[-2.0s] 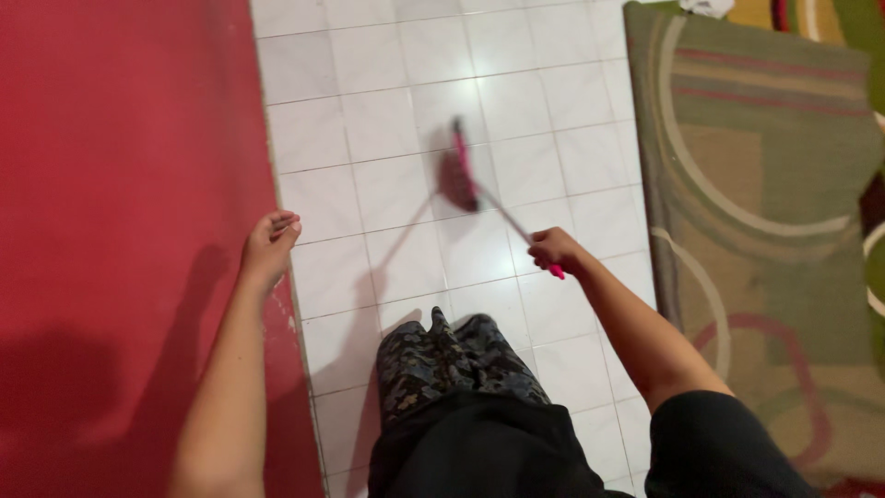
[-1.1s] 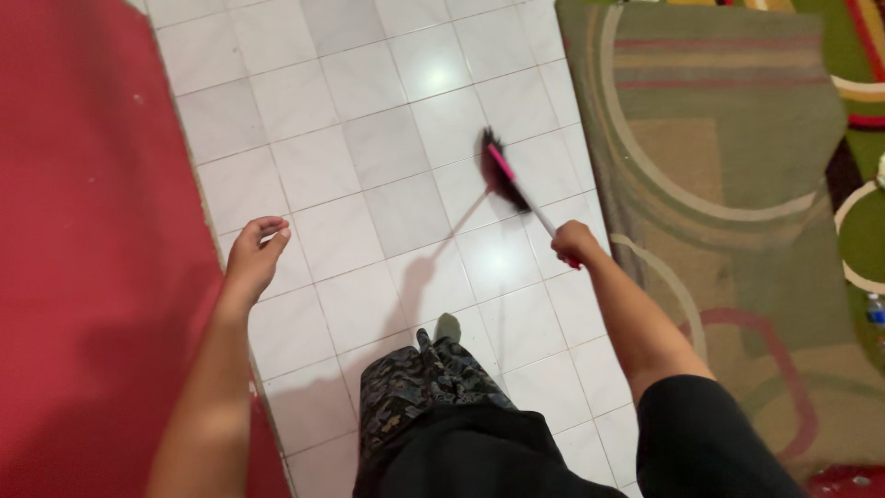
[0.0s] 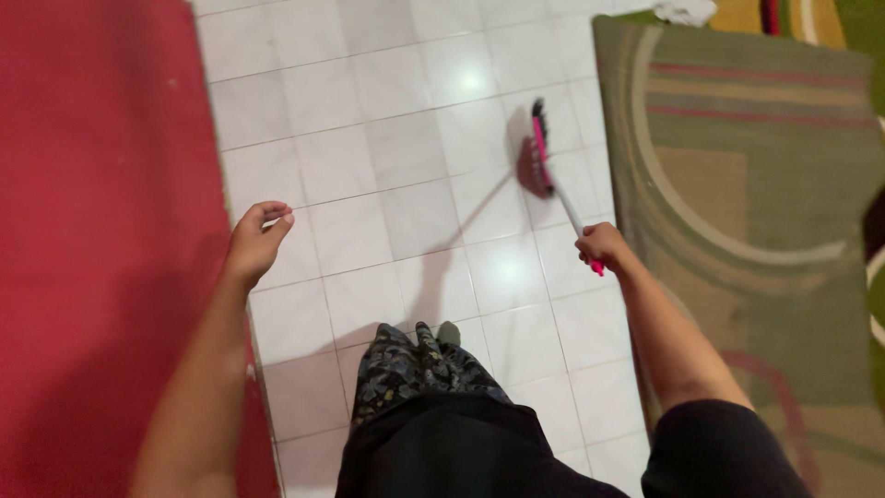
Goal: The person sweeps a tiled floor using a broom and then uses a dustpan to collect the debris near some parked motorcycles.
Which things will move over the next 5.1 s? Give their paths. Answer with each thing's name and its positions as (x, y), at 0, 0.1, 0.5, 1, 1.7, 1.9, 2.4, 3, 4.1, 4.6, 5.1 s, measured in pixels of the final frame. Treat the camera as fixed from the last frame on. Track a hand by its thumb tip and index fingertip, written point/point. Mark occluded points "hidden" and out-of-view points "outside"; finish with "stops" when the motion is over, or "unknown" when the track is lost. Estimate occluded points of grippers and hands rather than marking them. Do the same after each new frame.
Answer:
pink broom with black bristles: (559, 194) (513, 186) (358, 225) (446, 149) (236, 240) (263, 222) (410, 144) (419, 186) (400, 134) (559, 75) (525, 113)
left hand: (290, 217)/(283, 208) (271, 223)/(264, 215) (228, 216)/(223, 210) (183, 195)/(183, 191) (108, 217)/(110, 213) (111, 221)/(113, 217) (158, 177)/(156, 171) (230, 109)/(233, 102) (275, 37)/(274, 34) (362, 4)/(359, 5) outside
right hand: (582, 244)/(580, 249) (560, 235)/(562, 240) (444, 248)/(440, 239) (485, 204)/(488, 214) (308, 230)/(310, 232) (339, 215)/(335, 217) (442, 190)/(446, 196) (473, 229)/(475, 225) (474, 168)/(473, 167) (571, 138)/(568, 146) (591, 155)/(590, 153)

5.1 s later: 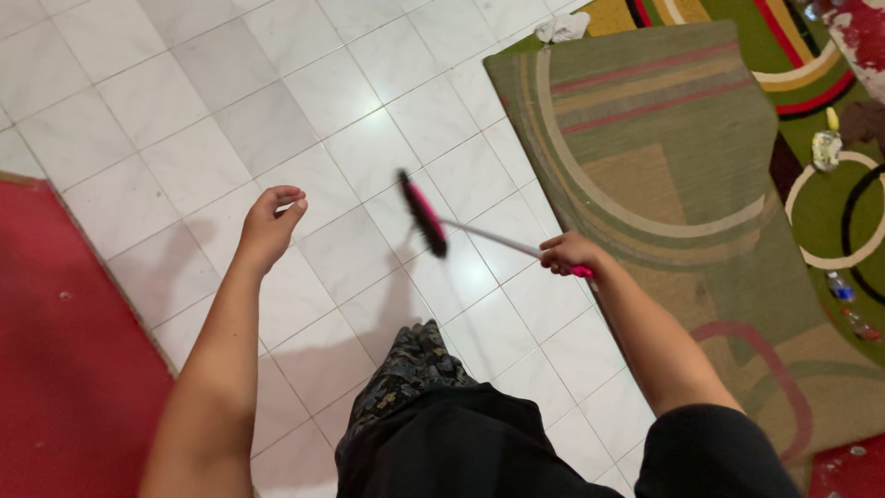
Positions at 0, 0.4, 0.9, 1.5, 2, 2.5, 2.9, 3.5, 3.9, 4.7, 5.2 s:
pink broom with black bristles: (466, 228) (484, 159) (278, 260) (329, 166) (119, 340) (247, 230) (282, 189) (257, 222) (174, 219) (187, 188) (260, 108)
left hand: (304, 202)/(299, 193) (197, 274)/(191, 266) (118, 309)/(117, 304) (25, 323)/(27, 319) outside outside outside outside outside outside outside
right hand: (545, 259)/(541, 248) (513, 218)/(518, 220) (385, 265)/(380, 254) (382, 216)/(391, 224) (219, 308)/(222, 304) (327, 231)/(331, 231) (339, 226)/(347, 229) (321, 237)/(329, 239) (248, 232)/(261, 233) (266, 180)/(272, 187) (315, 143)/(323, 146)

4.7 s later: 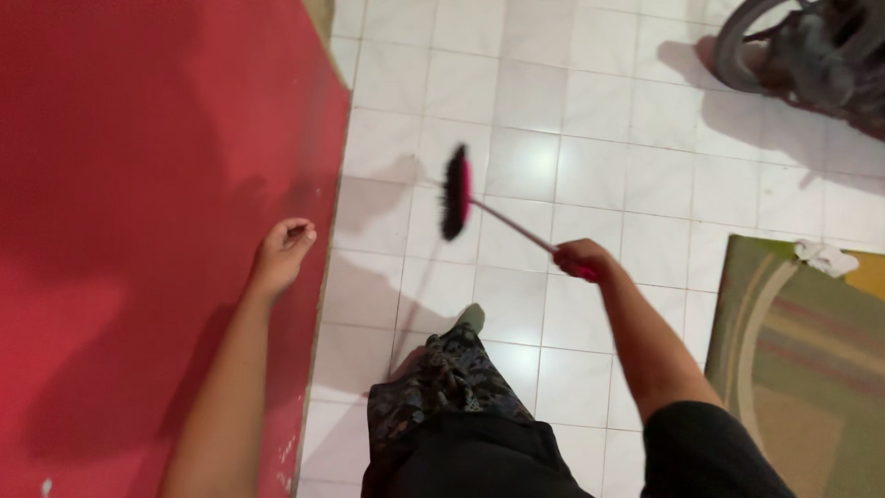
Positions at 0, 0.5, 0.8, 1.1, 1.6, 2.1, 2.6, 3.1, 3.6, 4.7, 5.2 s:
pink broom with black bristles: (494, 213) (600, 202) (560, 217) (621, 222) (464, 126) (441, 145) (568, 153) (524, 197) (660, 243) (727, 290) (638, 242)
left hand: (311, 232)/(308, 224) (392, 160)/(388, 153) (429, 137)/(425, 130) (428, 114)/(424, 109) (338, 76)/(344, 76) (326, 68)/(341, 41) (387, 55)/(396, 36) (456, 60)/(465, 47) (497, 76)/(504, 64) (646, 131)/(646, 120) (593, 100)/(591, 87)
right hand: (557, 252)/(557, 261) (624, 261)/(624, 264) (622, 283)/(615, 276) (637, 285)/(634, 292) (529, 195)/(526, 191) (503, 194)/(500, 194) (573, 225)/(578, 227) (560, 274)/(558, 269) (625, 303)/(620, 304) (703, 364)/(706, 358) (655, 305)/(657, 299)

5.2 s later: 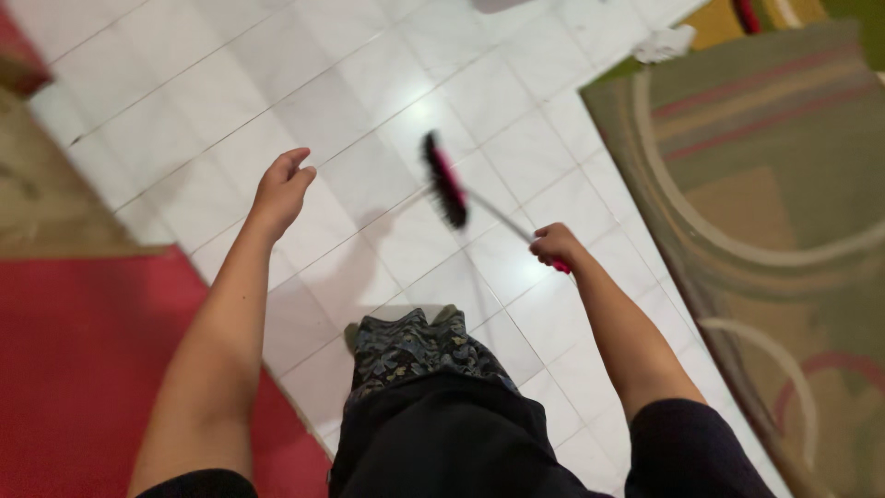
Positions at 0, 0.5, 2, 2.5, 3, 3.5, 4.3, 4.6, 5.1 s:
pink broom with black bristles: (484, 205) (392, 152) (234, 226) (325, 114) (328, 175) (300, 108) (227, 134) (306, 37) (222, 87)
left hand: (312, 169)/(307, 151) (176, 234)/(168, 219) (58, 280)/(56, 270) (59, 234)/(57, 222) (84, 187)/(86, 176) (57, 214)/(55, 203) (43, 230)/(46, 223) (36, 163)/(34, 157) (41, 111)/(40, 106)
right hand: (534, 249)/(536, 236) (461, 200)/(466, 187) (317, 210)/(319, 204) (381, 157)/(387, 160) (406, 187)/(410, 186) (375, 143)/(382, 143) (302, 120)/(302, 123) (357, 68)/(367, 74) (320, 84)/(321, 85)

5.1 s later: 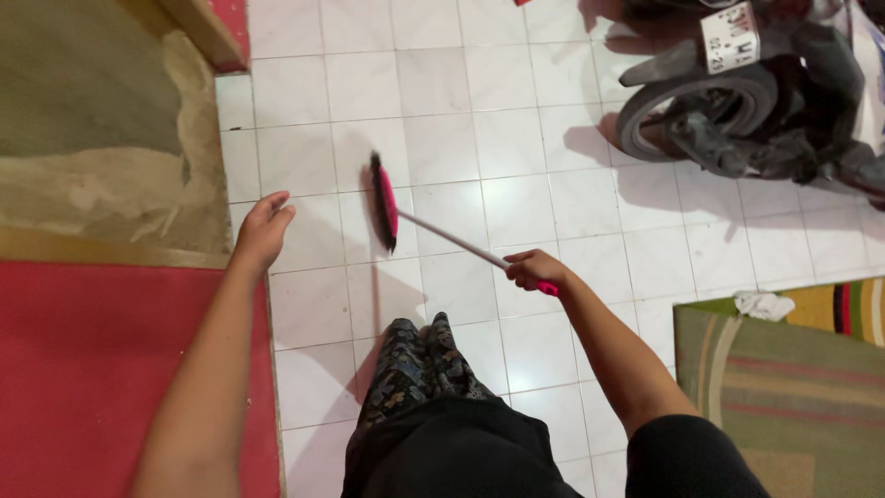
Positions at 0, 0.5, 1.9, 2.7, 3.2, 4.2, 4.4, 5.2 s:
pink broom with black bristles: (425, 225) (538, 202) (425, 139) (284, 187) (487, 138) (498, 157) (394, 137) (414, 91)
left hand: (292, 208)/(286, 193) (274, 209)/(268, 195) (199, 153)/(199, 143) (169, 174)/(169, 163) (227, 134)/(229, 123) (221, 110)/(223, 99) (195, 114)/(195, 102) (193, 92)/(188, 85)
right hand: (511, 273)/(504, 263) (573, 257)/(573, 265) (464, 194)/(467, 195) (358, 215)/(360, 212) (497, 196)/(497, 201) (521, 216)/(523, 218) (461, 187)/(462, 182) (481, 111)/(479, 113)

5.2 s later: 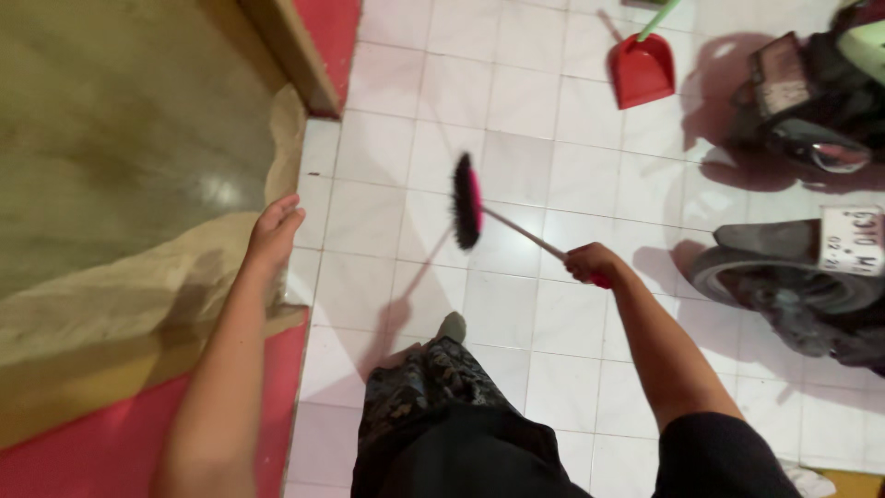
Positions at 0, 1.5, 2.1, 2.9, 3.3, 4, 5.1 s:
pink broom with black bristles: (505, 221) (480, 157) (350, 191) (374, 135) (350, 128) (457, 100) (541, 139)
left hand: (301, 212)/(297, 197) (275, 180)/(269, 167) (249, 143)/(248, 134) (253, 92)/(253, 84) (249, 102)/(249, 95) (272, 90)/(272, 81) (298, 61)/(302, 52)
right hand: (568, 264)/(564, 262) (540, 209)/(538, 207) (419, 218)/(417, 211) (471, 164)/(466, 160) (413, 161)/(408, 161) (513, 152)/(512, 153) (563, 198)/(562, 204)

